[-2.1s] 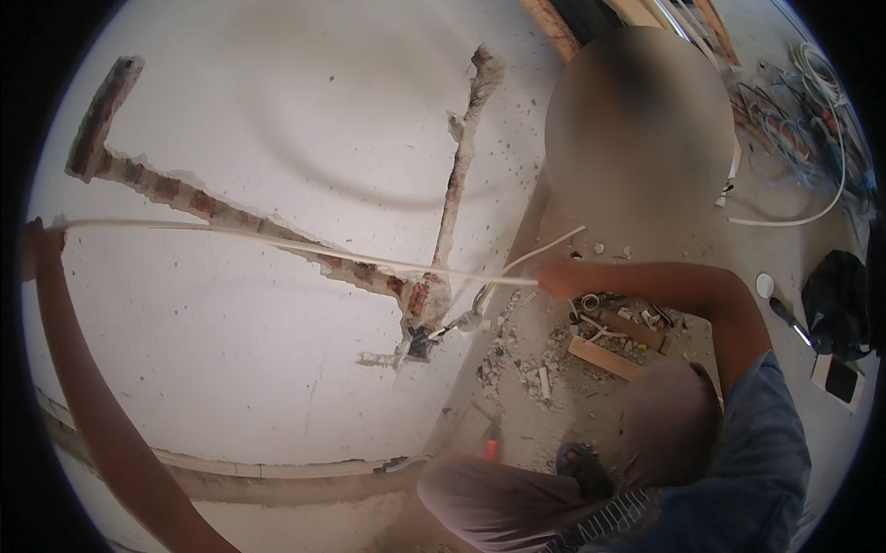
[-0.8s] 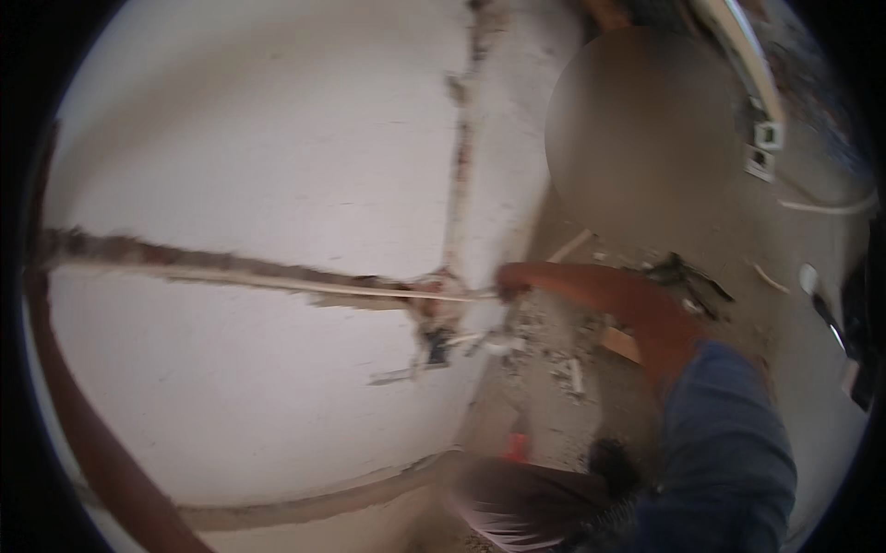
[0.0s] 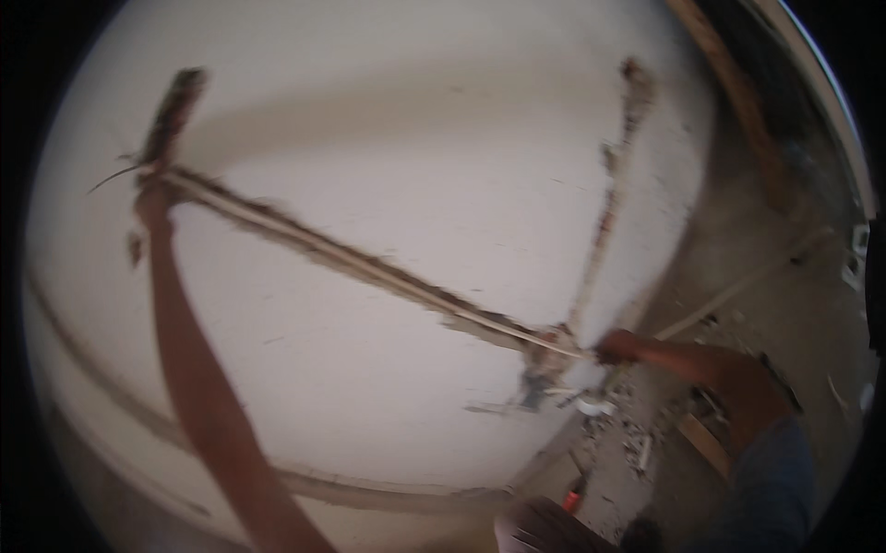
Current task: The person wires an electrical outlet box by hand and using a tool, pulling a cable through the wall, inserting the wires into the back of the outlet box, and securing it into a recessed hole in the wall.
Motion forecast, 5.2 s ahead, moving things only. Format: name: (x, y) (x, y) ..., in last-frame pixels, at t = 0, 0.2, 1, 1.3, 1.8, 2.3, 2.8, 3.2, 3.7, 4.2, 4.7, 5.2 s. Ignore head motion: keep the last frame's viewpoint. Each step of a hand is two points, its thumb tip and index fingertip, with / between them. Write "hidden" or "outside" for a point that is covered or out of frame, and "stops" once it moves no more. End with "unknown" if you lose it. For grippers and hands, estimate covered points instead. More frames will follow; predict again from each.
white electrical cable: (363, 261) (382, 286) (424, 296) (369, 285) (363, 242) (468, 303) (647, 340) (637, 343) (664, 330) (741, 474) (729, 485) (729, 485)
white electrical cable: (720, 299) (720, 299) (720, 299) (720, 299) (720, 299) (720, 299) (720, 299) (720, 299) (720, 299) (720, 299) (743, 278) (741, 270)
round white junction box: (595, 405) (595, 405) (595, 405) (595, 405) (595, 405) (595, 405) (595, 405) (595, 405) (595, 405) (595, 405) (602, 388) (594, 391)
right hand: (601, 363)/(607, 362) (596, 365)/(600, 358) (600, 358)/(603, 347) (633, 292)/(631, 289) (562, 362)/(567, 353) (632, 207)/(632, 214) (665, 133)/(665, 122) (674, 114)/(670, 113) (665, 120)/(662, 121) (770, 290)/(775, 285) (617, 359)/(604, 353) (617, 359)/(615, 353)

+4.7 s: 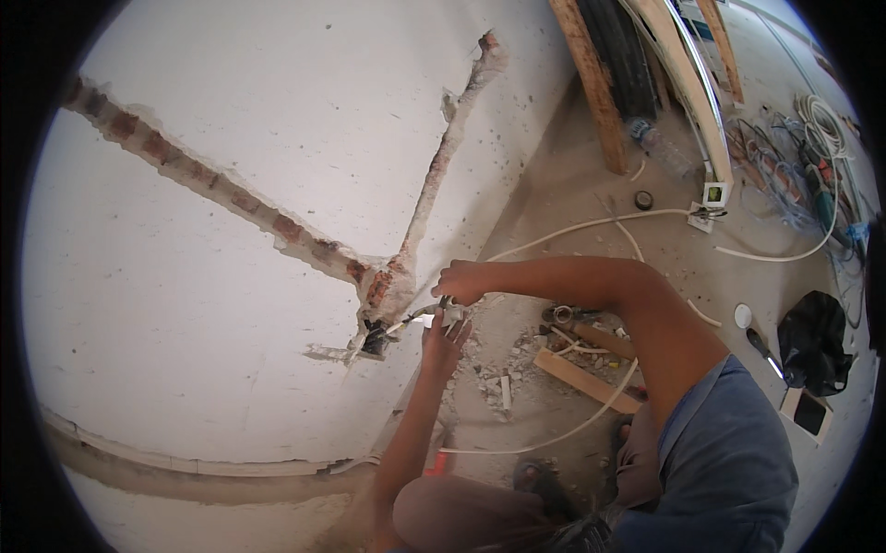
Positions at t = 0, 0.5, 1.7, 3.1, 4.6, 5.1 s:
white electrical cable: (581, 225) (577, 218) (585, 218) (596, 215) (635, 222) (648, 253)
left hand: (439, 312)/(450, 307) (448, 331)/(444, 305) (450, 312)/(446, 304) (424, 321)/(431, 316) (434, 307)/(429, 299) (457, 303)/(431, 295)
right hand: (457, 300)/(442, 295) (457, 297)/(454, 292) (453, 291)/(443, 282) (454, 302)/(451, 297) (489, 271)/(489, 267) (487, 287)/(488, 285)

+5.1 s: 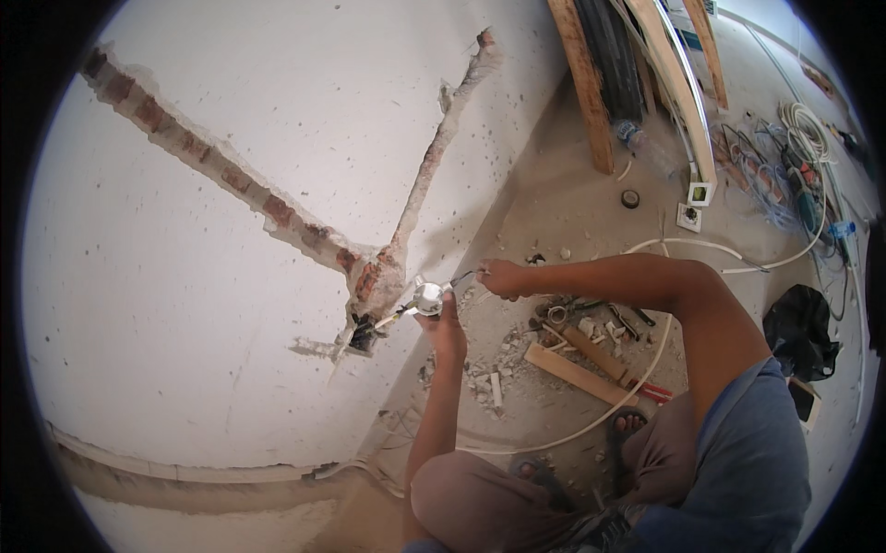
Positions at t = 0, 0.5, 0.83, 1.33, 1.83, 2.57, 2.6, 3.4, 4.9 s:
white electrical cable: (631, 394) (631, 394) (631, 394) (631, 394) (631, 394) (631, 394) (631, 394) (631, 394) (631, 372)
white electrical cable: (640, 246) (630, 248) (630, 243) (603, 239) (594, 252) (595, 243) (594, 244) (595, 245) (588, 242)
left hand: (448, 296)/(420, 290) (452, 299)/(423, 291) (450, 298)/(424, 292) (448, 303)/(423, 292) (443, 305)/(427, 295) (437, 295)/(431, 287) (435, 295)/(432, 287) (431, 288)/(445, 278) (492, 295)/(482, 263)
right hand: (478, 280)/(478, 279) (473, 289)/(474, 294) (461, 292)/(463, 300) (450, 310)/(439, 292) (430, 310)/(436, 305) (450, 290)/(447, 283) (450, 290)/(447, 284) (457, 289)/(460, 283) (530, 282)/(534, 281)

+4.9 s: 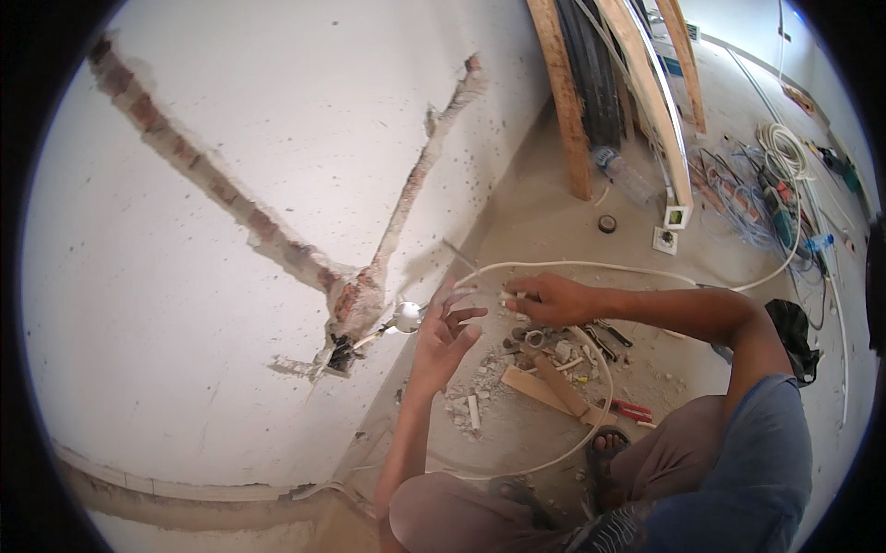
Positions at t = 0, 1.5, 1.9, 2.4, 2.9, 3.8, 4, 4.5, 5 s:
white electrical cable: (611, 390) (550, 316) (566, 204) (566, 169) (533, 193) (513, 187) (521, 188) (521, 194) (543, 193)
round white junction box: (407, 317) (407, 317) (407, 317) (407, 317) (407, 317) (412, 328) (411, 328) (413, 332) (415, 346)
left hand: (473, 317)/(463, 286) (351, 315)/(353, 302) (302, 316)/(328, 320) (377, 231)/(390, 238) (383, 352)/(394, 351) (409, 338)/(411, 333) (408, 338)/(410, 332) (399, 341)/(408, 334) (399, 348)/(408, 342)
right hand: (509, 305)/(513, 304) (441, 285)/(444, 281) (499, 197)/(535, 186) (405, 183)/(420, 169) (385, 235)/(388, 237) (393, 241)/(396, 246) (399, 239)/(401, 246) (391, 254)/(397, 261) (388, 272)/(395, 273)

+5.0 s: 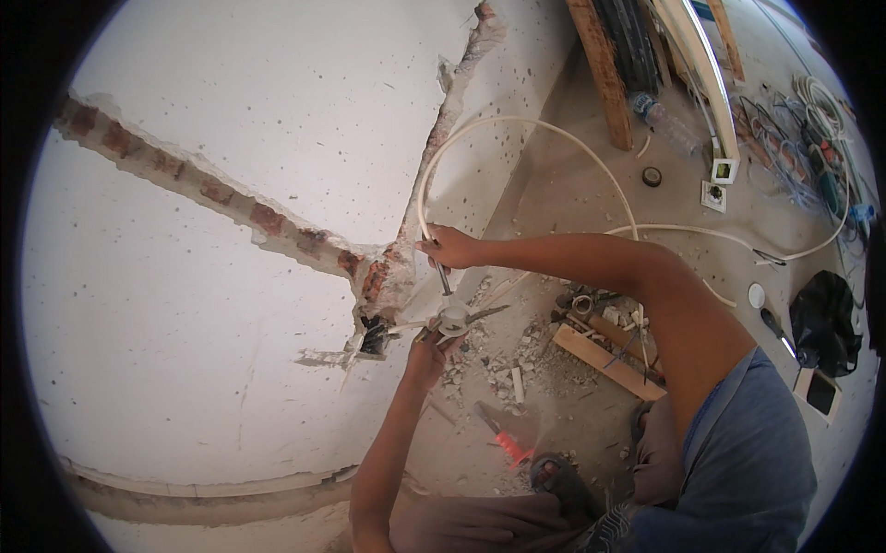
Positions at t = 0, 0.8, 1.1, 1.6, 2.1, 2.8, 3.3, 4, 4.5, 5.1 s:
white electrical cable: (581, 145) (571, 150) (582, 173) (590, 186) (588, 185) (593, 192) (616, 212) (611, 206) (606, 198) (602, 199)
round white junction box: (453, 321) (451, 317) (449, 321) (446, 312) (438, 310) (442, 303) (448, 314) (454, 319) stops
left hand: (436, 324)/(445, 316) (431, 321)/(444, 314) (427, 318)/(445, 318) (434, 314)/(444, 304) (429, 309)/(440, 301) (427, 303)/(445, 299) (439, 309)/(458, 306) (438, 303)/(448, 292) stops
right hand: (417, 245)/(426, 244) (416, 241)/(424, 236) (432, 239)/(439, 241) (429, 269)/(444, 274) (458, 327)/(446, 325) (453, 335)/(448, 332) (464, 348)/(458, 346) (461, 281)/(451, 285) stops

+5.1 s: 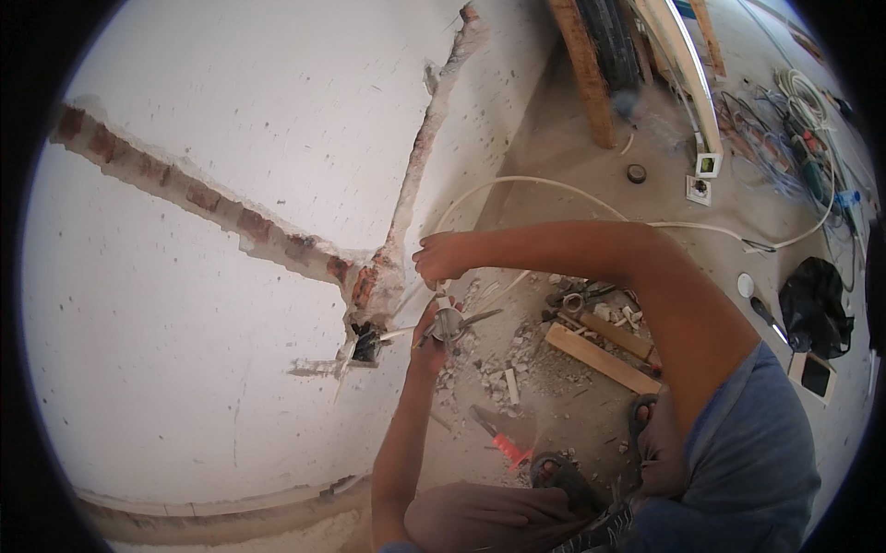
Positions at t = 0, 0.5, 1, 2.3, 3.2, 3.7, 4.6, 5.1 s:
white electrical cable: (588, 196) (592, 200) (603, 208) (609, 217) (604, 213) (608, 216) (611, 217) (601, 217)
white electrical cable: (662, 224) (662, 224) (662, 224) (609, 241) stops
right hand: (445, 280)/(442, 285) (453, 292)/(440, 293) (450, 351)/(440, 353) (505, 314)/(498, 301) (511, 312)/(508, 301) (474, 373)/(458, 351) (432, 312)/(436, 301) (438, 326)/(427, 322)

